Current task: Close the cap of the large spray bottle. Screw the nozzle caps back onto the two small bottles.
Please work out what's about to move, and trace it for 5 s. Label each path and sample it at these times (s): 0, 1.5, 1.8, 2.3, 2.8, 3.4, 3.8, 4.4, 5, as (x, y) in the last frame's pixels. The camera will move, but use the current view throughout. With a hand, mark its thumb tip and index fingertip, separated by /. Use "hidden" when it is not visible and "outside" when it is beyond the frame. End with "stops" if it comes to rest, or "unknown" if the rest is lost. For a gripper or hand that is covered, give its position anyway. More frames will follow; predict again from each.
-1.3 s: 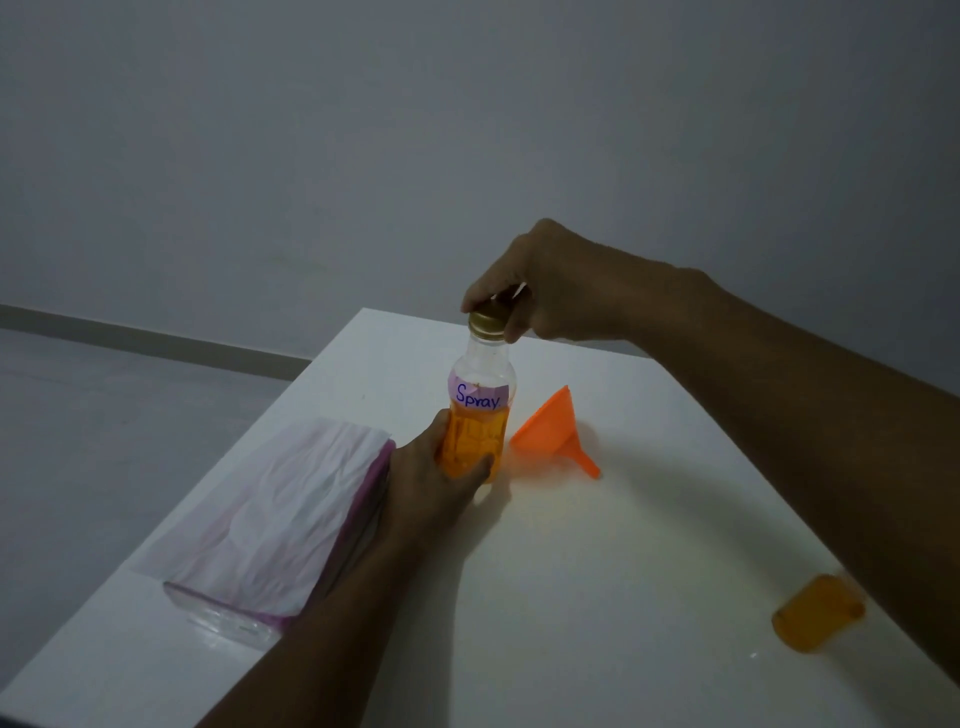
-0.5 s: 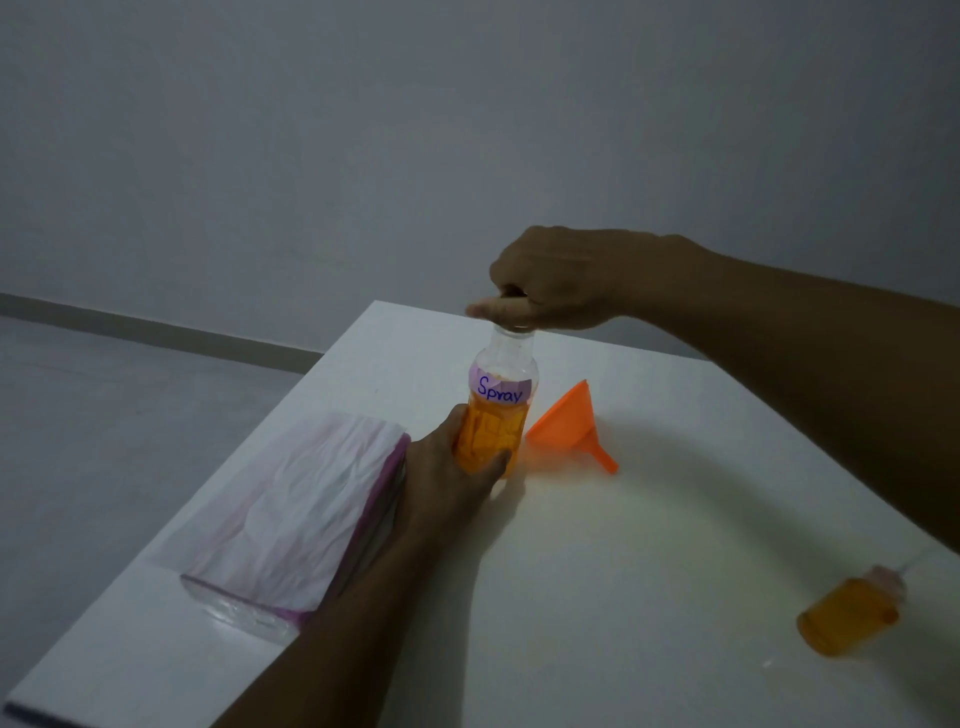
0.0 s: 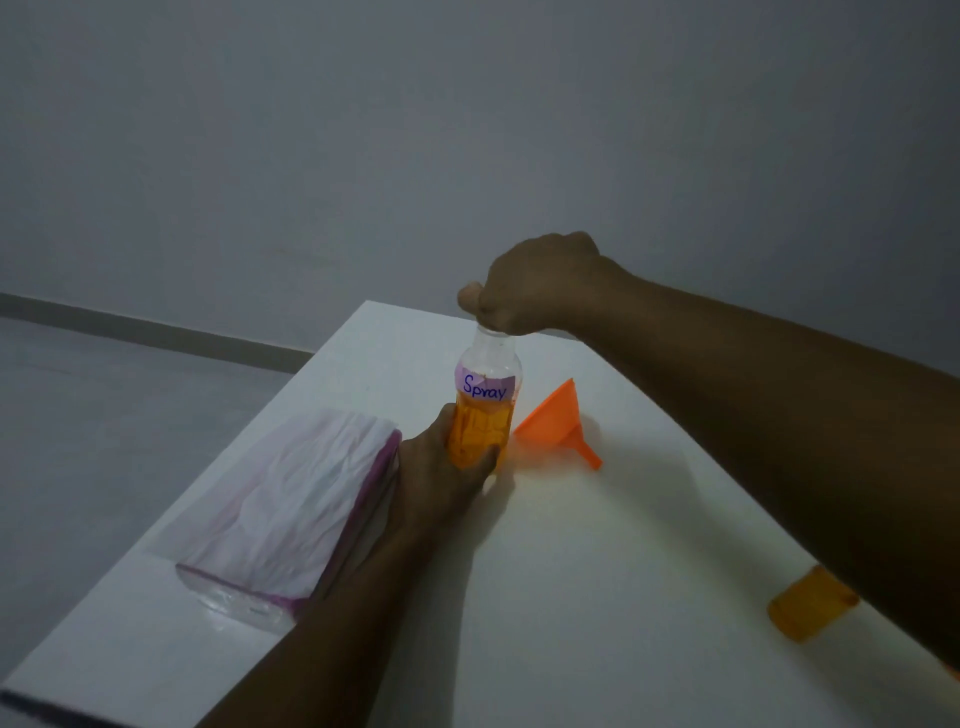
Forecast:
short small bottle of orange liquid: (811, 603) (811, 603) (788, 585) (721, 559) (707, 553) (734, 579) (753, 591) (785, 588) (780, 591)
pink spray nozzle with tube: (851, 573) (851, 573) (851, 573) (875, 550) (877, 532) (798, 562) (801, 573) (840, 558) (845, 556)
clear cover of pink nozzle: hidden hidden hidden (915, 573) (914, 538) (830, 557) (844, 550) (868, 539) hidden

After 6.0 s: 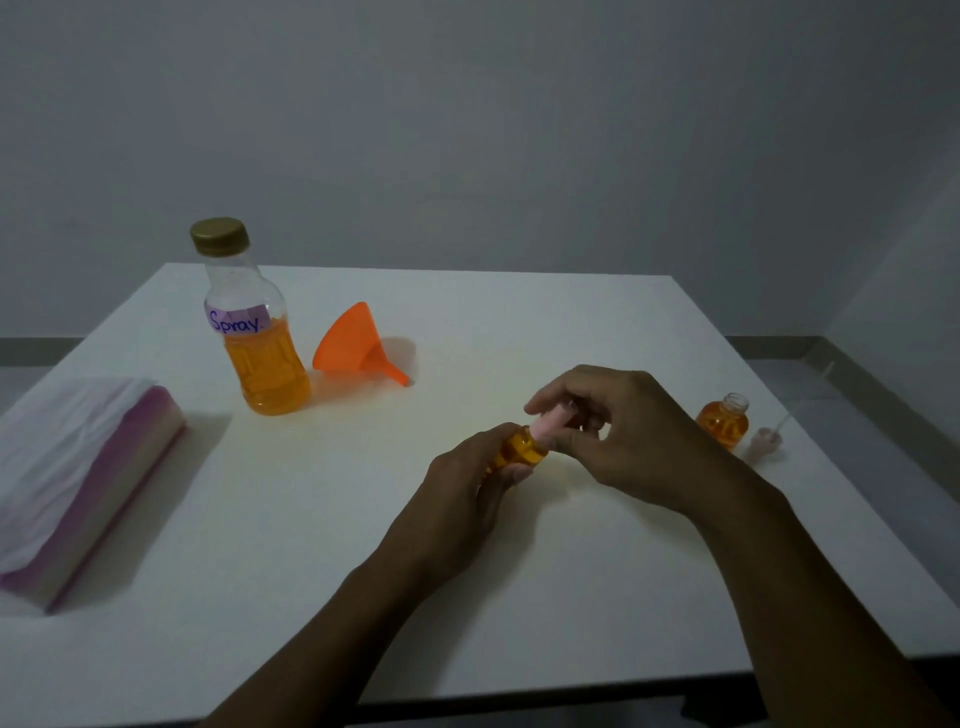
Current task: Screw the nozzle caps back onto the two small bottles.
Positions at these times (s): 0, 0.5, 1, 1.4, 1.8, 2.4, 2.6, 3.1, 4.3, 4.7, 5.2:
short small bottle of orange liquid: (516, 450) (496, 445) (415, 432) stops
taller small bottle of orange liquid: (722, 425) (722, 425) (722, 425) (722, 425) (722, 425) (708, 441) (651, 442) (498, 458) (547, 466) (565, 466) (551, 460)
pink spray nozzle with tube: (549, 425) (526, 418) (415, 399) stops
pale pink spray nozzle with tube: (765, 441) (765, 441) (765, 441) (765, 441) (765, 441) (767, 438) (739, 426) (677, 419) (587, 424) (610, 423) (594, 420)
clear cover of pale pink nozzle: hidden hidden hidden hidden hidden hidden hidden (703, 421) (604, 408) (625, 401) (609, 401)
clear cover of pink nozzle: (566, 410) (542, 407) (415, 381) stops
left hand: (525, 461)/(534, 443) (509, 458)/(512, 426) (430, 436)/(410, 414) (460, 466)/(418, 418) (650, 481)/(636, 422) (716, 458)/(689, 413) (652, 461)/(629, 412) (520, 478)/(503, 428) (571, 483)/(546, 422) (594, 483)/(569, 423) (577, 478)/(550, 419)
right hand: (539, 433)/(533, 404) (509, 423)/(515, 376) (558, 473)/(561, 408) (605, 506)/(596, 452) (732, 524)/(749, 525) (752, 429)/(761, 448) (731, 420)/(716, 427) (680, 420)/(660, 396) (584, 427)/(575, 404) (589, 434)/(591, 366) (577, 433)/(581, 354)

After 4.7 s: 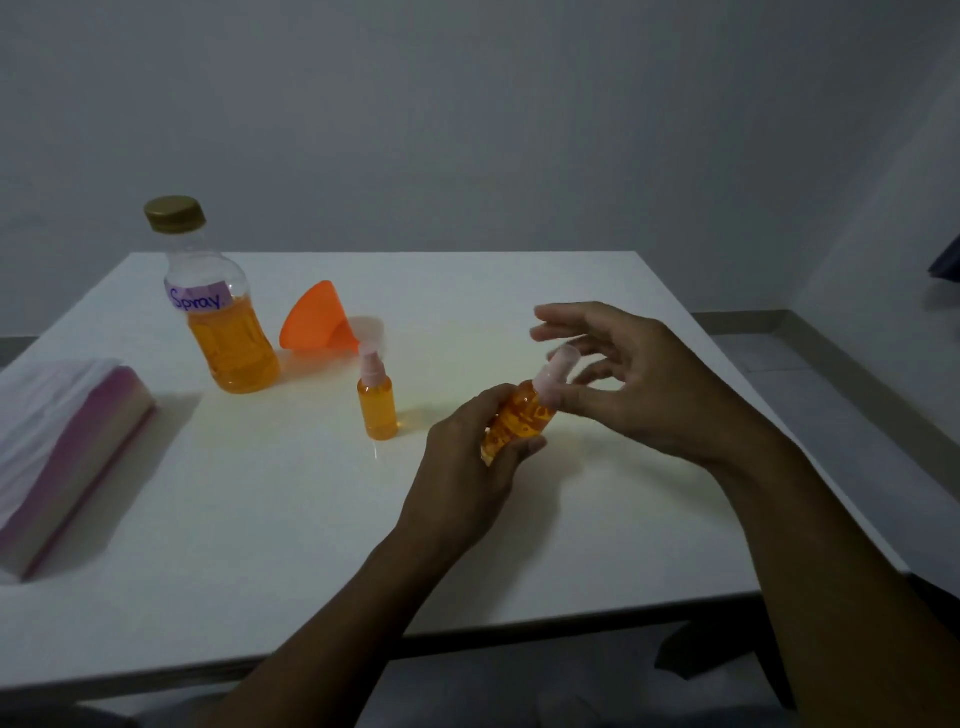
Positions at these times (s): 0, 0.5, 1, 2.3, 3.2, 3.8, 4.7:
taller small bottle of orange liquid: (516, 420) (504, 416) (502, 420) (504, 418) (486, 450) (470, 424) (469, 415)
pale pink spray nozzle with tube: (554, 377) (538, 375) (542, 376) (531, 365) (499, 378) (484, 380) (479, 382)
clear cover of pale pink nozzle: (567, 356) (551, 356) (556, 356) (541, 345) (614, 349) (618, 354) (645, 328)
left hand: (544, 436)/(521, 383) (528, 433)/(505, 381) (529, 433)/(508, 383) (533, 430)/(502, 381) (525, 404)/(515, 410) (507, 396)/(499, 342) (499, 395)/(485, 344)
right hand: (533, 386)/(537, 326) (522, 387)/(527, 314) (522, 385)/(535, 326) (538, 335)/(528, 330) (619, 338)/(607, 333) (616, 350)/(608, 339) (638, 322)/(632, 309)

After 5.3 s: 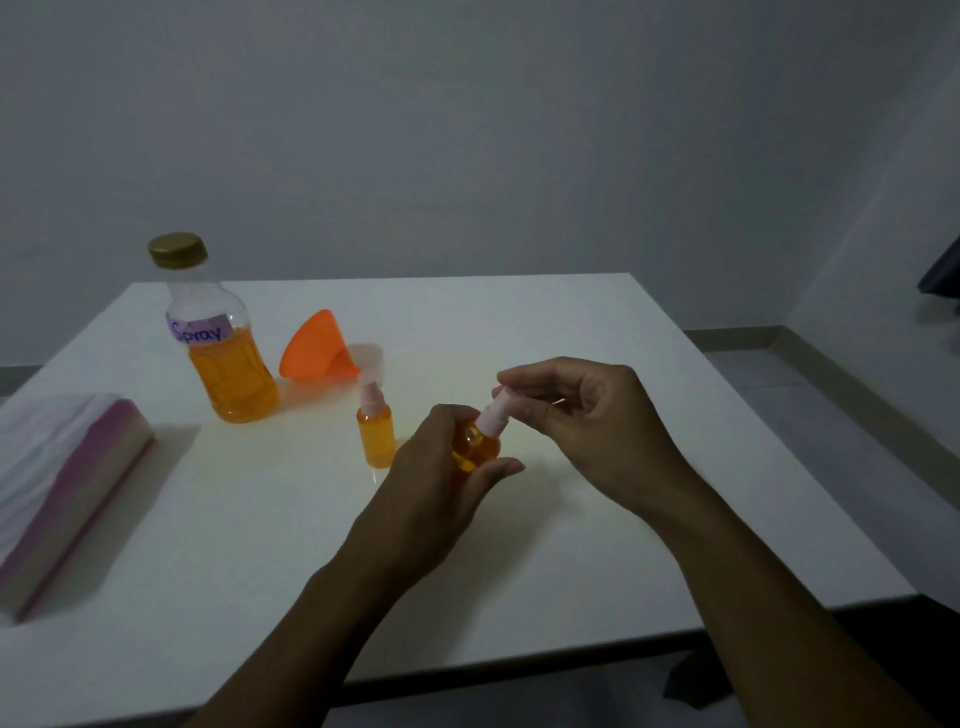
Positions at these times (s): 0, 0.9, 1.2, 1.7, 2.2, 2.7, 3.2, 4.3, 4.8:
short small bottle of orange liquid: (377, 437) (377, 437) (377, 437) (383, 441) (423, 436) (460, 437) (438, 439) stops
taller small bottle of orange liquid: (473, 452) (224, 423) (205, 424) (213, 428) stops
pink spray nozzle with tube: (372, 396) (372, 396) (369, 393) (384, 391) (450, 394) (486, 410) (465, 397) (445, 388) (447, 393)
pale pink spray nozzle with tube: (494, 416) (220, 363) (192, 375) (187, 381) stops
clear cover of pale pink nozzle: (507, 398) (218, 341) (187, 356) (177, 363) stops
clear cover of pink nozzle: (369, 380) (369, 380) (369, 378) (386, 375) (459, 381) (497, 393) (567, 338) (565, 355) (574, 353)
left hand: (520, 468)/(488, 420) (251, 389)/(231, 365) (228, 394)/(197, 364) (249, 399)/(167, 337) (455, 457)/(439, 397) (483, 454)/(476, 403) (473, 442)/(438, 406) (465, 415)/(459, 356) (469, 404)/(467, 374)
right hand: (514, 400)/(506, 372) (413, 413)/(415, 380) (355, 400)/(378, 372) (367, 402)/(380, 384) (445, 387)/(455, 380) (485, 386)/(488, 396) (550, 339)/(548, 327) (552, 356)/(553, 345) (559, 355)/(562, 346)

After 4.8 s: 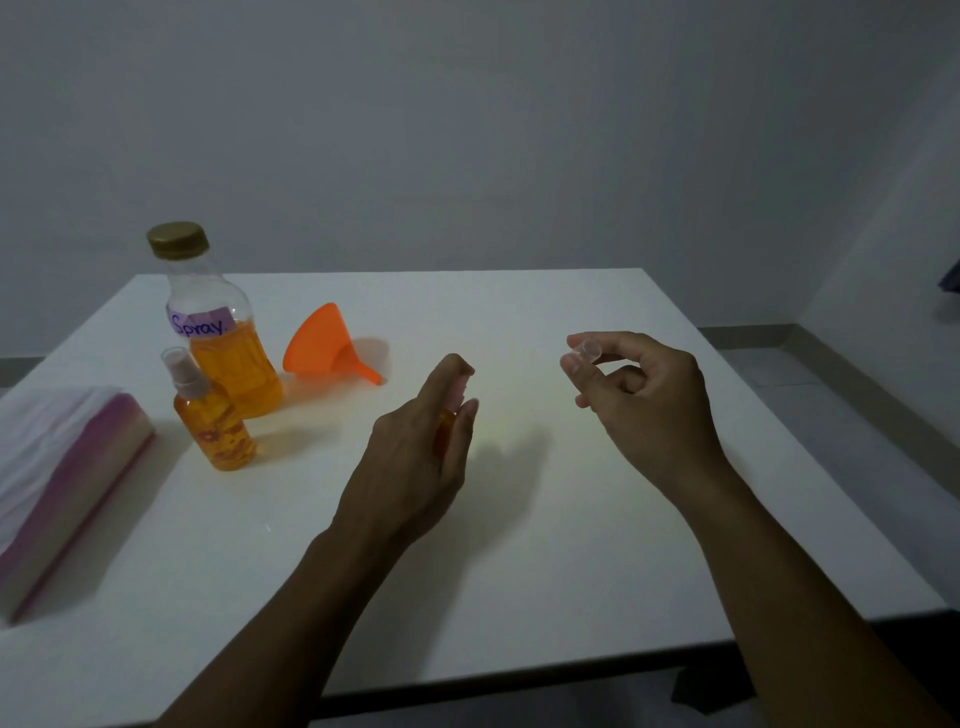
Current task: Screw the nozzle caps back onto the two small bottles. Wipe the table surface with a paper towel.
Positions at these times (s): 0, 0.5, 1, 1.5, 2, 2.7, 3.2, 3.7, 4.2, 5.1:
short small bottle of orange liquid: (444, 434) (465, 432) (454, 424) (373, 450) (201, 480) stops
pink spray nozzle with tube: (456, 392) (486, 393) (484, 395) (387, 404) (184, 434) (170, 437) stops
clear cover of pink nozzle: (590, 351) (537, 360) (502, 378) (394, 383) (177, 415) (157, 419) stops
white paper towel: (42, 447) (42, 447) (42, 447) (42, 447) (42, 447) (42, 447) (31, 449) (130, 565) (442, 499) (469, 421)
left hand: (478, 404)/(477, 372) (498, 443)/(479, 403) (479, 436)/(480, 391) (399, 447)/(384, 403) (220, 459)/(180, 432) (31, 560)/outside outside (27, 516)/(90, 526) (375, 457)/(386, 452) (351, 477)/(345, 446)
right hand: (574, 353)/(576, 344) (539, 365)/(541, 335) (498, 388)/(501, 352) (460, 381)/(470, 337) (397, 450)/(381, 429) (236, 618)/(222, 554) (232, 623)/(216, 555) (195, 608)/(218, 454) (448, 504)/(448, 473) (407, 453)/(410, 404)

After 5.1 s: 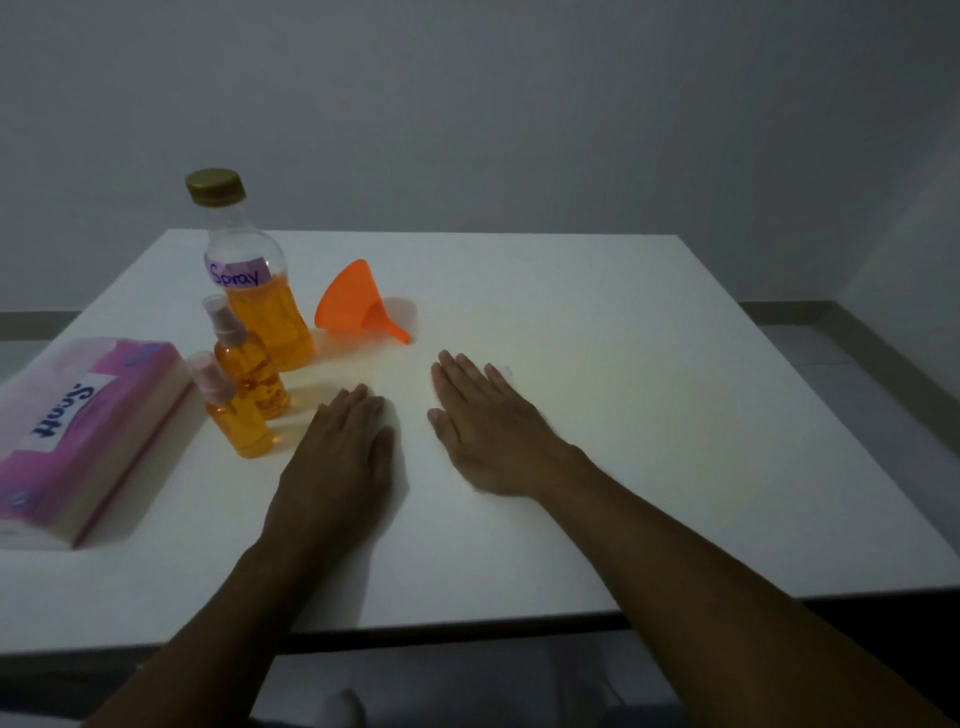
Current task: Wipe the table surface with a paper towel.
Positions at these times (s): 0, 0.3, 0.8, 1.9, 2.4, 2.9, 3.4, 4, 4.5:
white paper towel: (495, 384) (471, 401) (647, 386) hidden (667, 349) (497, 419) (609, 407) (730, 395) hidden
left hand: (383, 431)/(376, 401) (386, 431)/(378, 409) (385, 436)/(377, 407) (386, 432)/(372, 401) (390, 434)/(381, 394) (380, 434)/(380, 394) (385, 436)/(381, 393) (433, 449)/(420, 403) (431, 447)/(420, 401)
right hand: (437, 410)/(440, 363) (465, 432)/(468, 381) (686, 413)/(654, 355) (500, 399)/(470, 350) (697, 376)/(681, 331) (578, 468)/(509, 407) (529, 445)/(491, 391) (758, 420)/(760, 365) (654, 425)/(615, 363)

